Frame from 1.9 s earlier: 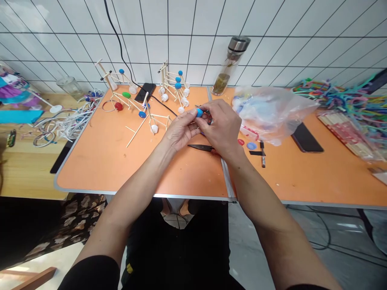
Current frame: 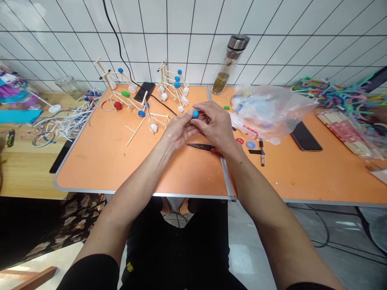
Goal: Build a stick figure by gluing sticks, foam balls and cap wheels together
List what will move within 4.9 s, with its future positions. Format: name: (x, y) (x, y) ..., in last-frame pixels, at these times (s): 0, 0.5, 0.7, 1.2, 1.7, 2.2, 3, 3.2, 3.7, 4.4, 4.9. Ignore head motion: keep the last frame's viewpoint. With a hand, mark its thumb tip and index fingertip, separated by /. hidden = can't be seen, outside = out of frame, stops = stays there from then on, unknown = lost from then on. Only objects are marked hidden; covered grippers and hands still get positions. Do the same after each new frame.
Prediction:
small blue foam clay ball: (195, 114) (196, 115) (196, 114) (196, 115) (205, 107) (198, 116) (196, 119) (196, 117) (196, 117) (193, 116) (195, 113)
left hand: (193, 106)/(199, 112) (194, 106)/(199, 114) (194, 104)/(199, 113) (194, 103)/(199, 113) (211, 115)/(211, 123) (199, 110)/(199, 118) (196, 110)/(196, 117) (195, 111)/(195, 118) (195, 109)/(197, 116) (191, 108)/(196, 115) (189, 109)/(198, 112)
right hand: (193, 117)/(189, 113) (193, 117)/(188, 115) (192, 116)/(188, 115) (193, 118)/(189, 114) (202, 112)/(201, 110) (197, 119)/(193, 117) (193, 122)/(189, 117) (193, 121)/(189, 118) (194, 122)/(190, 117) (193, 120)/(188, 113) (193, 119)/(189, 112)

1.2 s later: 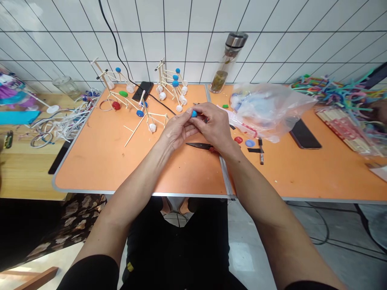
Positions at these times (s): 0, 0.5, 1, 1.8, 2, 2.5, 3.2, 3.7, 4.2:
small blue foam clay ball: (194, 114) (204, 106) (197, 115) (194, 119) (194, 116) (194, 116) (192, 115) stops
left hand: (192, 102)/(197, 112) (209, 114)/(209, 121) (197, 109)/(198, 117) (194, 109)/(195, 116) (193, 110)/(194, 117) (194, 108)/(195, 116) (189, 107)/(194, 114) (187, 108)/(196, 111) (190, 109)/(197, 112)
right hand: (191, 118)/(187, 113) (200, 111)/(199, 109) (195, 118)/(191, 117) (191, 121)/(187, 116) (192, 120)/(187, 117) (193, 121)/(188, 117) (191, 120)/(186, 113) stops

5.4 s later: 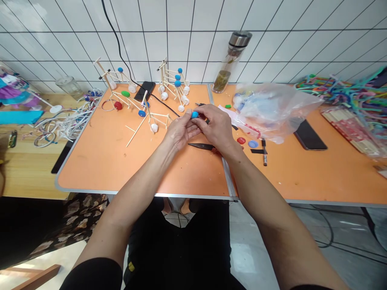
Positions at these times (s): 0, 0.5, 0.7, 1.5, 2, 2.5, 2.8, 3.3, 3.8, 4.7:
left hand: (193, 108)/(197, 114) (196, 108)/(197, 116) (197, 108)/(197, 116) (194, 107)/(197, 114) (191, 100)/(198, 114) (194, 103)/(198, 112) (194, 103)/(200, 112) (193, 103)/(202, 111) (193, 105)/(201, 112) (196, 104)/(198, 114)

